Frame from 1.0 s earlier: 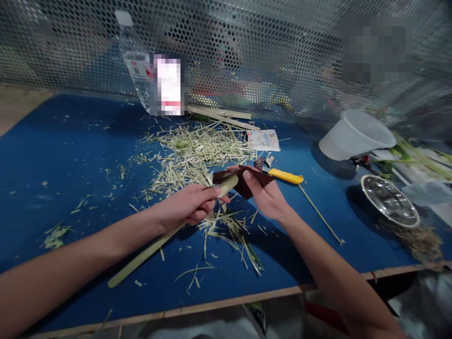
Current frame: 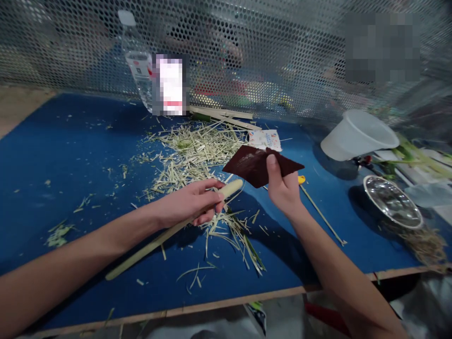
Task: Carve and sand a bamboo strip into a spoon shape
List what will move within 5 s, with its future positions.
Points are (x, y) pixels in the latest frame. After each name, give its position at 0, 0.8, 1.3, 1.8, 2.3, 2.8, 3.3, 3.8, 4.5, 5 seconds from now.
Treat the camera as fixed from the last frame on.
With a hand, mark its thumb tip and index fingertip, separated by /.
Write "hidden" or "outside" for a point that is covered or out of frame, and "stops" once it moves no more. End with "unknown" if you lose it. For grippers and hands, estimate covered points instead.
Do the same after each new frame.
long flat bamboo strip with a rounded end: (177, 228) (169, 224) (187, 212) (182, 209) (178, 210) (185, 218) (184, 220) (187, 222) (180, 212) (178, 206)
brown sandpaper sheet with green backing: (260, 166) (234, 176) (260, 158) (244, 173) (232, 181) (239, 181) (259, 162) (257, 165) (230, 179) (232, 182)
left hand: (229, 196)/(228, 197) (224, 182)/(227, 190) (233, 187)/(234, 190) (226, 188)/(231, 193) (225, 193)/(224, 200) (236, 197)/(236, 202) (232, 180)/(237, 185) (235, 184)/(241, 184) (227, 192)/(228, 197) (223, 185)/(224, 193)
right hand: (270, 157)/(255, 158) (239, 187)/(221, 168) (276, 157)/(268, 142) (247, 180)/(233, 163) (234, 194)/(215, 172) (237, 177)/(223, 174) (273, 149)/(268, 148) (270, 152)/(264, 148) (237, 187)/(220, 169) (240, 193)/(218, 171)

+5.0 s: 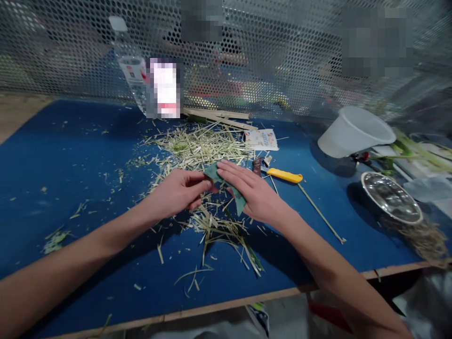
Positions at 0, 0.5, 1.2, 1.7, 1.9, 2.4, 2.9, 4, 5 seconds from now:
long flat bamboo strip with a rounded end: (173, 209) (176, 208) (171, 203) (177, 208) (173, 200) (174, 199) (180, 211) (174, 236) (177, 223)
brown sandpaper sheet with green backing: (227, 183) (245, 169) (240, 174) (238, 180) (252, 169) (246, 168) (242, 171) (231, 169) (238, 176)
left hand: (218, 187)/(219, 195) (221, 187)/(222, 190) (216, 183)/(217, 191) (220, 187)/(217, 195) (216, 181)/(214, 190) (218, 175)/(220, 180) (206, 163)/(220, 160) (201, 161)/(215, 180) (217, 184)/(219, 177)
right hand: (236, 194)/(212, 173) (253, 161)/(237, 162) (246, 166)/(229, 167) (243, 166)/(233, 165) (260, 153)/(252, 152) (256, 154)/(251, 151) (252, 156)/(244, 154) (230, 191)/(217, 163) (236, 185)/(224, 161)

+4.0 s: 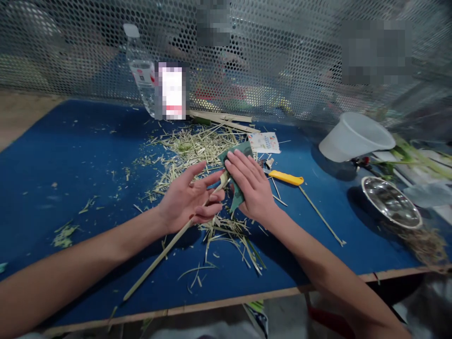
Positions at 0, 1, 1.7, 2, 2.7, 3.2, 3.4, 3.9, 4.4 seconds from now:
long flat bamboo strip with a rounded end: (182, 232) (184, 220) (169, 220) (169, 220) (177, 214) (187, 220) (184, 221) (178, 220) (173, 220)
brown sandpaper sheet with green backing: (237, 169) (243, 176) (234, 173) (234, 177) (233, 184) (233, 173) (232, 175) (228, 184) (228, 187)
left hand: (209, 161)/(221, 180) (223, 184)/(224, 178) (216, 179)/(221, 174) (215, 178)/(220, 171) (217, 173)/(211, 181) (234, 185)/(222, 193) (227, 184)/(219, 191) (215, 175)/(208, 187) (216, 174)/(205, 191)
right hand: (235, 191)/(224, 163) (240, 186)/(231, 161) (239, 186)/(224, 161) (238, 188)/(220, 165) (237, 193)/(219, 174) (238, 181)/(232, 161) (232, 183)/(228, 161) (239, 188)/(219, 165) (237, 187)/(218, 173)

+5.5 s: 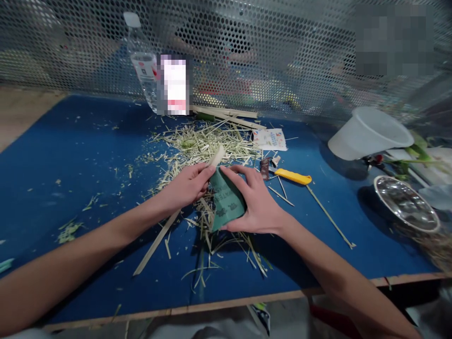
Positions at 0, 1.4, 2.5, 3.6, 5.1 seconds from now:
long flat bamboo strip with a rounded end: (178, 212) (181, 216) (179, 224) (179, 225) (176, 231)
brown sandpaper sheet with green backing: (225, 199) (236, 194) (230, 189) (235, 191) (248, 186)
left hand: (216, 167)/(215, 178) (224, 181)/(213, 192) (224, 185)/(218, 196) (228, 181)/(214, 201) (226, 177)/(216, 200)
right hand: (220, 229)/(222, 168) (230, 194)/(228, 191) (231, 186)/(222, 188) (233, 189)/(225, 189) (236, 190)/(227, 186)

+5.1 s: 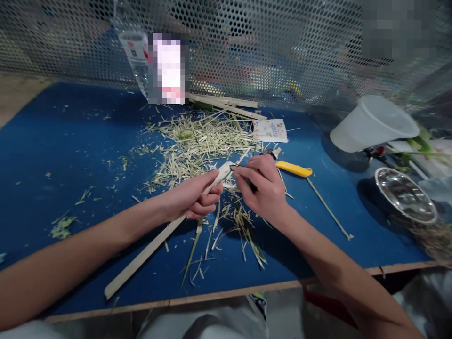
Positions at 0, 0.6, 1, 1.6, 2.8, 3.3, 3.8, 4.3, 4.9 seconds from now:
long flat bamboo strip with a rounded end: (172, 226) (175, 233) (174, 230) (176, 223) (175, 223) (176, 224) (173, 232) (173, 233) (182, 222)
brown sandpaper sheet with green backing: (247, 180) (233, 196) (245, 183) (240, 191) (244, 180) (245, 181) (244, 186) stops
right hand: (234, 183)/(225, 179) (225, 189)/(217, 188) (235, 180)/(227, 177) (232, 186)/(223, 182) (233, 182)/(226, 180) (234, 181)/(226, 179) (233, 185)/(223, 180) (232, 185)/(220, 181) (237, 182)/(227, 176)

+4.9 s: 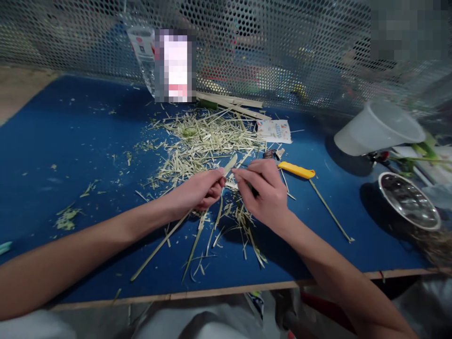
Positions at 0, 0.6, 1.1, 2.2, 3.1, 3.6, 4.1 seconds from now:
long flat bamboo strip with a rounded end: (185, 218) (183, 223) (181, 224) (175, 228) (177, 229) (177, 229) (162, 230)
brown sandpaper sheet with green backing: (248, 185) (245, 188) (244, 189) (244, 184) (237, 194) (238, 193) (246, 181)
left hand: (227, 169)/(221, 186) (229, 174)/(221, 190) (227, 175)/(221, 192) (227, 174)/(217, 195) (230, 174)/(216, 191) (231, 173)/(214, 193) (236, 177)/(213, 203)
right hand: (240, 179)/(231, 173) (237, 181)/(226, 173) (236, 181)/(227, 174) (233, 183)/(223, 180) (232, 184)/(221, 179) (231, 185)/(221, 182) (233, 184)/(230, 186)

